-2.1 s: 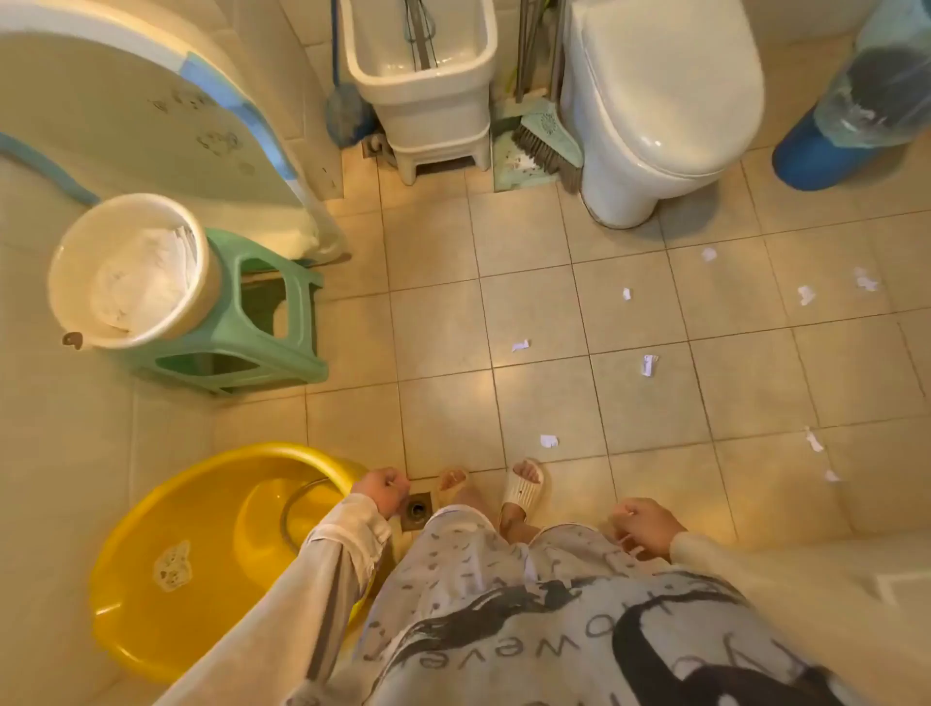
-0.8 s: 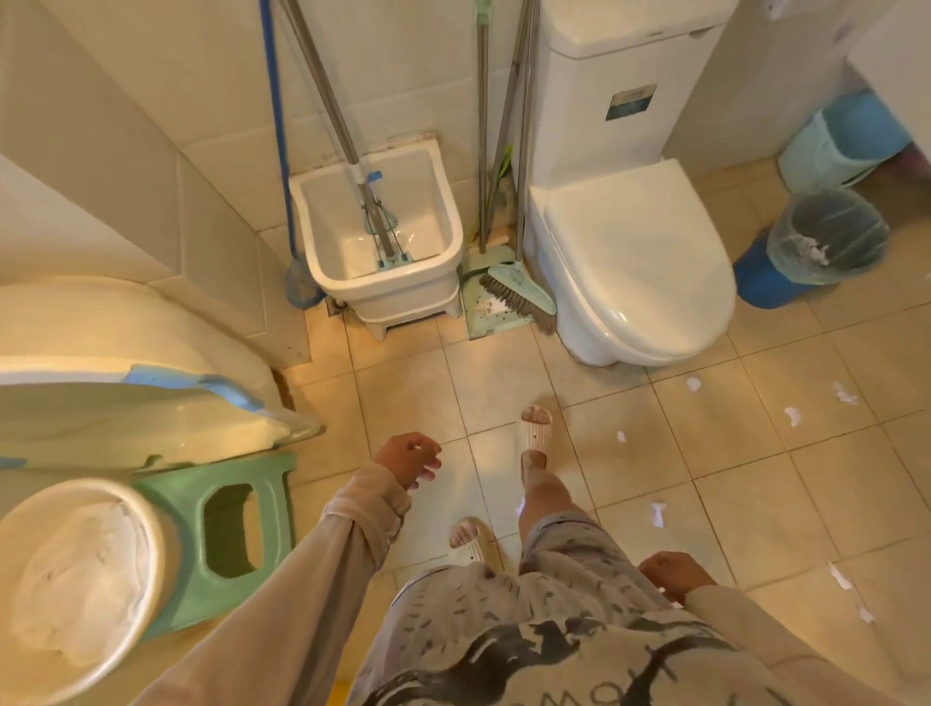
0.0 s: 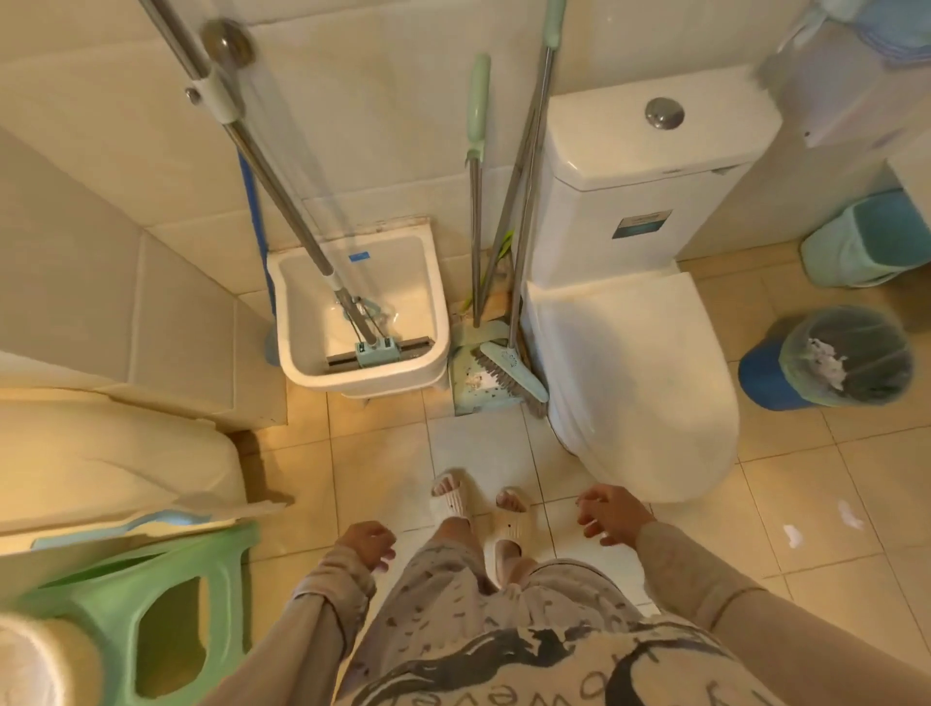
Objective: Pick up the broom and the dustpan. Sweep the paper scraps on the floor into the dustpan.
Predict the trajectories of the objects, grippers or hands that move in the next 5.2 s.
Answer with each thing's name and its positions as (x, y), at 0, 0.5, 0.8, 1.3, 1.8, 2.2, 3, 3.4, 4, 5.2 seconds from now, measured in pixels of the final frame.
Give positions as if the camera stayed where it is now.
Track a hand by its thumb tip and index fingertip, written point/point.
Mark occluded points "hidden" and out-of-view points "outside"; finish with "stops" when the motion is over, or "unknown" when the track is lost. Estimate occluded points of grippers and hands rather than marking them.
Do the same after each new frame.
green broom with metal handle: (524, 240) (524, 240) (524, 240) (524, 240) (528, 162) (537, 237) (502, 406) (484, 491) (424, 631) outside
green long-handled dustpan: (483, 371) (483, 371) (483, 371) (483, 371) (473, 278) (493, 320) (465, 357) (447, 380) (419, 545) (388, 607)
left hand: (382, 541)/(392, 553) (408, 353)/(411, 358) (440, 186)/(443, 178) (469, 126)/(490, 106) (473, 125)/(482, 122) (500, 218)/(491, 224) unknown
right hand: (581, 502)/(574, 504) (541, 389)/(537, 395) (523, 218)/(521, 223) (546, 68)/(532, 88) (567, 65)/(535, 94) (522, 230)/(513, 234) unknown

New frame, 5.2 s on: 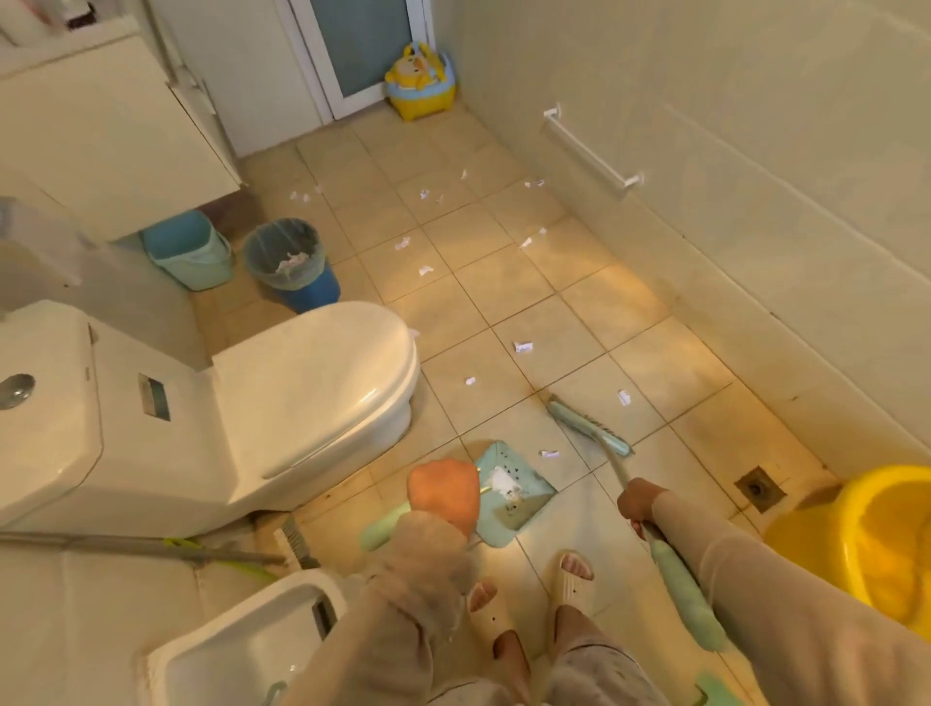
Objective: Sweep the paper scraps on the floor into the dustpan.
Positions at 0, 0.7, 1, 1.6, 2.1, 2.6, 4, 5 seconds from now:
green broom with metal handle: (626, 480) (659, 528) (715, 494) (789, 400) (784, 428) (734, 384) (622, 294) (577, 295)
green long-handled dustpan: (508, 492) (521, 494) (573, 456) (652, 396) (647, 399) (594, 401) (546, 340) (526, 370)
left hand: (455, 481)/(456, 475) (469, 431)/(471, 422) (534, 405)/(531, 398) (624, 348)/(613, 345) (622, 348)/(612, 343) (561, 352)/(554, 347) (496, 345)/(482, 349) (472, 372)/(457, 377)
right hand: (621, 511)/(617, 511) (688, 572)/(686, 573) (735, 523)/(739, 523) (812, 429)/(816, 415) (828, 457)/(864, 451) (775, 412)/(783, 407) (652, 299)/(654, 300) (604, 299)/(610, 297)

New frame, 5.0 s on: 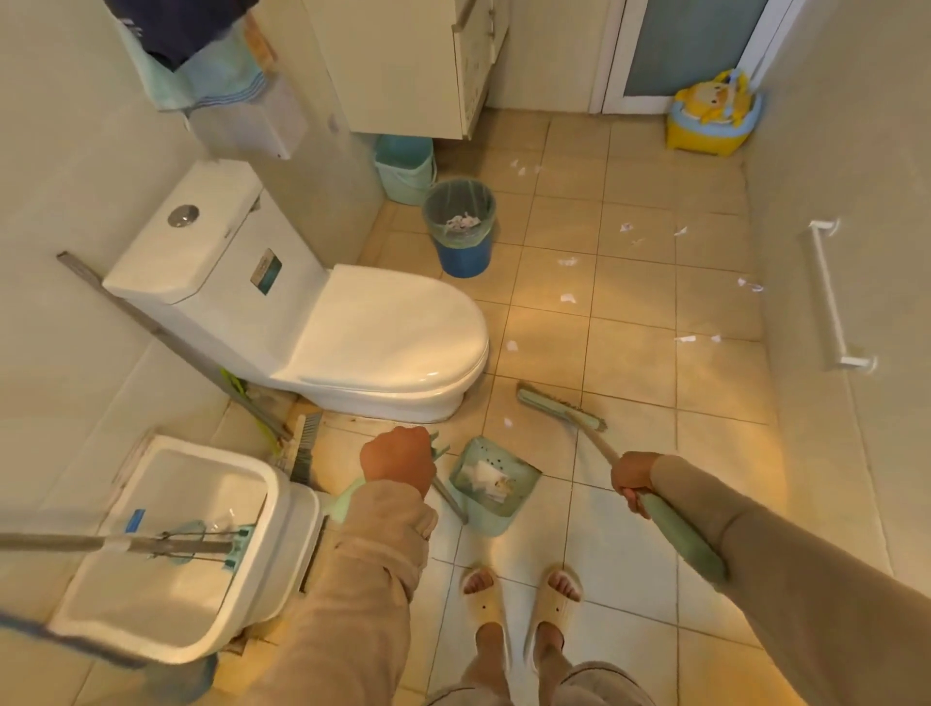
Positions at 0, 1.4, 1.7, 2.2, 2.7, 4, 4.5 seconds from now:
green broom with metal handle: (611, 454) (707, 367) (721, 306) (658, 263) (671, 327) (733, 205) (706, 208)
green long-handled dustpan: (493, 483) (571, 370) (601, 335) (589, 317) (578, 312) (620, 232) (625, 207)
left hand: (423, 451)/(415, 442) (521, 335)/(497, 331) (548, 315)/(520, 314) (540, 302)/(521, 306) (529, 302)/(511, 305) (565, 208)/(541, 210) (576, 187)/(557, 189)
right hand: (625, 484)/(625, 490) (721, 395)/(725, 386) (741, 331)/(747, 321) (675, 282)/(675, 278) (693, 348)/(695, 343) (745, 229)/(750, 220) (721, 218)/(714, 232)

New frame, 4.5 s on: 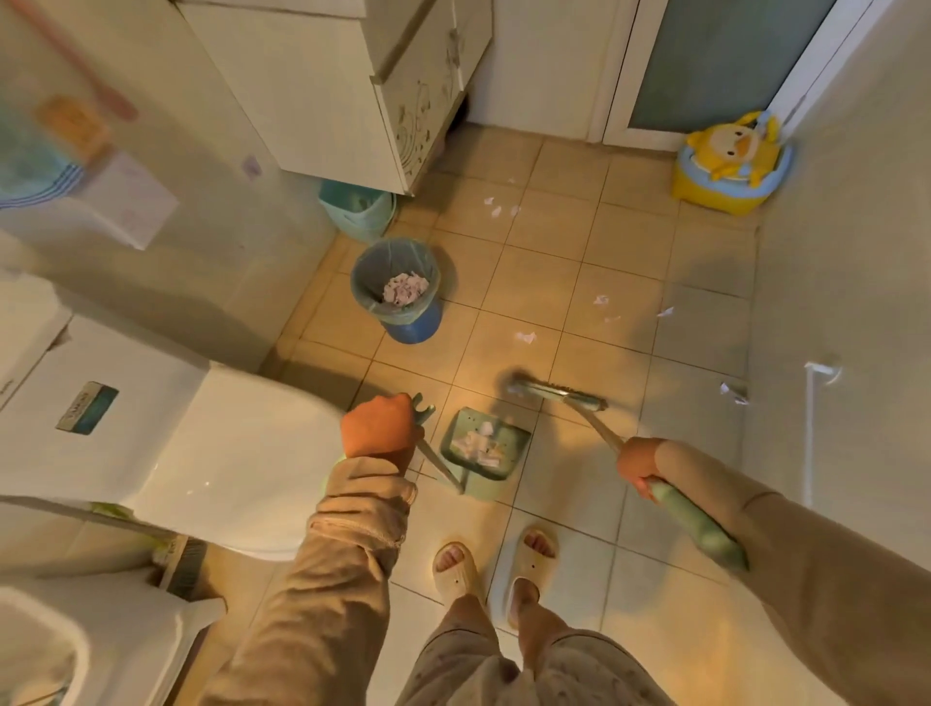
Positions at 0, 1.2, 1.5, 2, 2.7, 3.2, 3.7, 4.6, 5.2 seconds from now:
green broom with metal handle: (614, 441) (735, 567) (718, 562) (702, 539) (690, 594) (752, 535) (916, 427) (929, 434) (852, 405)
green long-handled dustpan: (484, 450) (578, 433) (567, 419) (601, 411) (597, 413) (640, 390) (783, 348) (778, 332) (767, 322)
left hand: (415, 417)/(396, 409) (533, 370)/(523, 351) (562, 349)/(560, 334) (606, 354)/(603, 335) (617, 333)/(614, 321) (641, 309)/(628, 296) (751, 292)/(731, 279) (755, 264)/(738, 258) (743, 263)/(731, 267)
right hand: (626, 472)/(621, 474) (733, 627)/(751, 631) (699, 606)/(712, 607) (680, 566)/(677, 565) (671, 632)/(682, 629) (728, 572)/(746, 570) (887, 439)/(913, 439) (928, 469)/outside (850, 444)/(853, 433)

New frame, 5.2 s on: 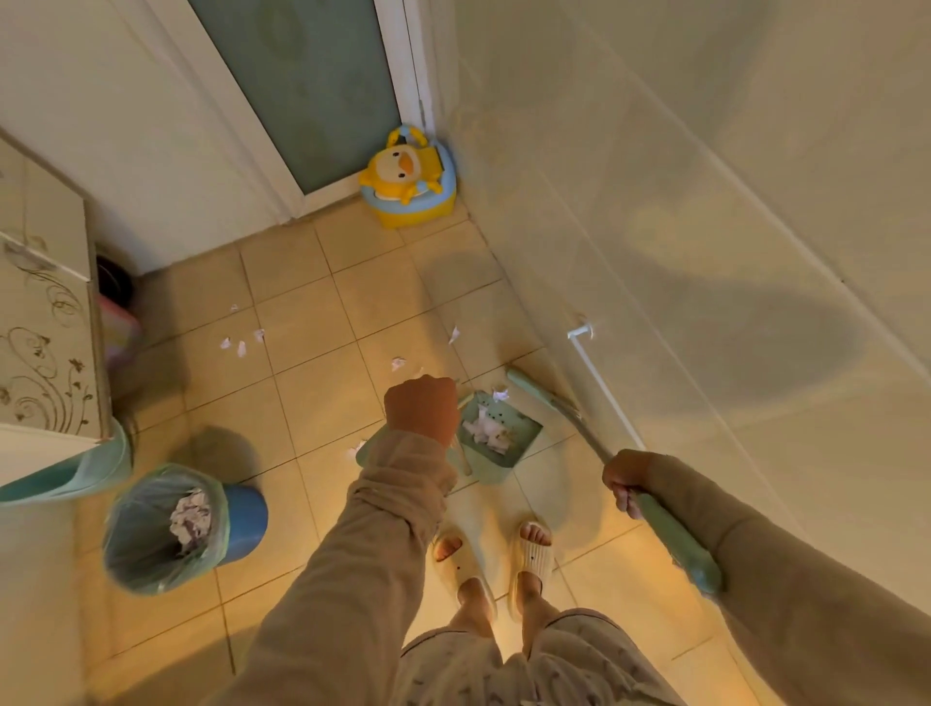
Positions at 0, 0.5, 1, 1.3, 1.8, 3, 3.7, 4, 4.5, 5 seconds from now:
green broom with metal handle: (604, 454) (618, 457) (549, 376) (528, 293) (507, 284) (448, 296) (476, 343) (443, 342) (353, 319) (380, 349)
green long-handled dustpan: (496, 434) (473, 441) (427, 430) (425, 385) (414, 377) (401, 407) (396, 437) (382, 454) (374, 476) (380, 477)
left hand: (438, 396)/(433, 397) (401, 389)/(389, 385) (348, 425)/(327, 427) (353, 394)/(332, 402) (351, 404)/(334, 409) (353, 445)/(339, 452) (338, 459)/(325, 459) (322, 507)/(309, 521) (332, 561)/(320, 584) (340, 565)/(325, 589)
right hand: (625, 488)/(620, 494) (638, 484)/(652, 477) (571, 399)/(574, 396) (546, 307)/(549, 306) (514, 291)/(526, 288) (463, 304)/(463, 298) (501, 341)/(502, 331) (467, 338)/(469, 337) (373, 320)/(369, 317) (397, 340)/(397, 342)

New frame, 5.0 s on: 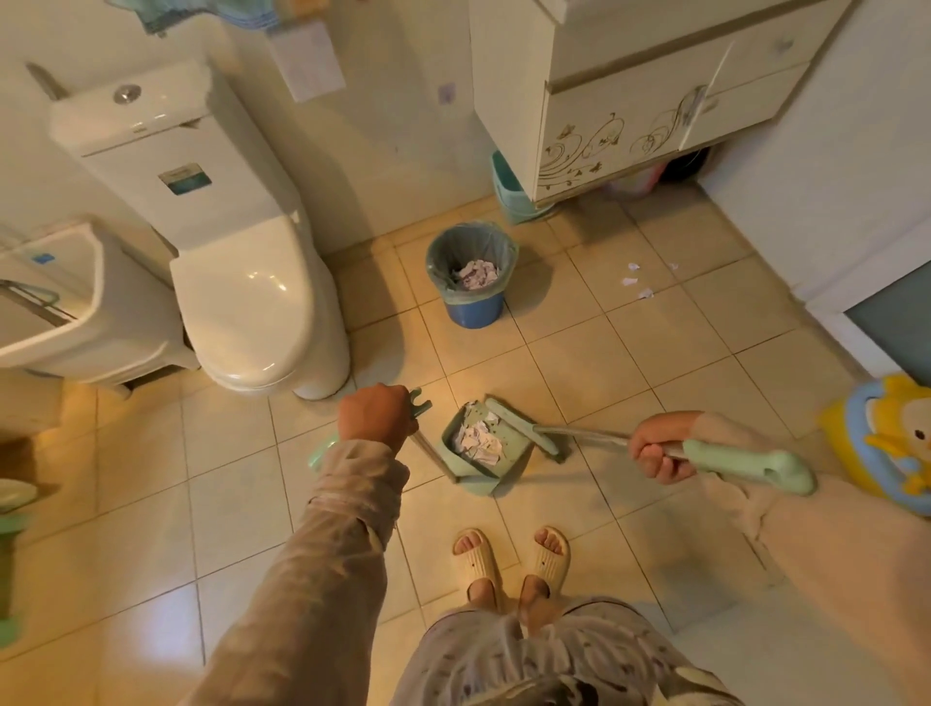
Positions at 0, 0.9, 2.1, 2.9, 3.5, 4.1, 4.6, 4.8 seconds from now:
green broom with metal handle: (618, 440) (600, 469) (928, 422) outside outside outside outside outside
green long-handled dustpan: (484, 445) (455, 447) (722, 329) (790, 234) (896, 197) (884, 191) (878, 195) (866, 188)
left hand: (413, 416)/(397, 404) (403, 405)/(393, 398) (661, 280)/(634, 279) (739, 188)/(713, 189) (844, 189)/(817, 197) (839, 184)/(812, 189) (825, 183)/(796, 188) (819, 179)/(792, 186)
right hand: (632, 458)/(629, 459) (624, 494)/(626, 488) (927, 451)/outside outside outside outside outside outside

